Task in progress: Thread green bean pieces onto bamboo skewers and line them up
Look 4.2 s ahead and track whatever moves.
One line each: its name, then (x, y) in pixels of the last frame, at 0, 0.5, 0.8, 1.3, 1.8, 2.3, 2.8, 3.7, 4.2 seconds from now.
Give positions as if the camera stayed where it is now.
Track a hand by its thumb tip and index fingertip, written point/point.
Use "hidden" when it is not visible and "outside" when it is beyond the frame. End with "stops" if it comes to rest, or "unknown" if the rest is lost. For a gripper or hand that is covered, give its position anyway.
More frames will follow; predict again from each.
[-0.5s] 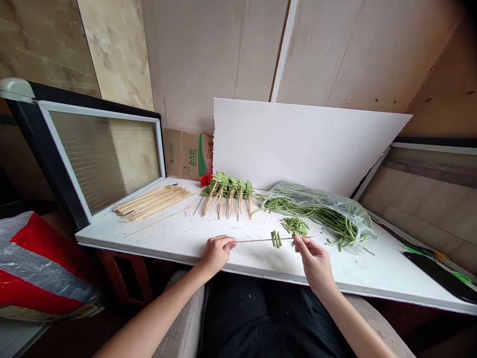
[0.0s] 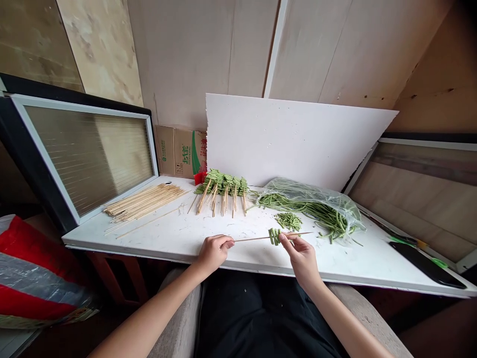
bamboo skewer with green bean pieces: (270, 237) (261, 227) (261, 229) (265, 233) (266, 233) (264, 233) (265, 234) stops
short green bean piece: (279, 236) (274, 224) (274, 226) (276, 233) (276, 233) (275, 233) (276, 234) (276, 234) (278, 237)
short green bean piece: hidden (301, 243) (303, 244) (305, 233) (304, 229) (305, 228) (306, 227) (304, 229) (293, 233)
right hand: (280, 237)/(278, 240) (302, 238)/(302, 237) (301, 243)/(304, 244) (308, 232)/(303, 228) (307, 232)/(304, 228) (308, 232)/(304, 228) (308, 233)/(306, 230) (306, 230)/(304, 231) (293, 236)/(294, 240)

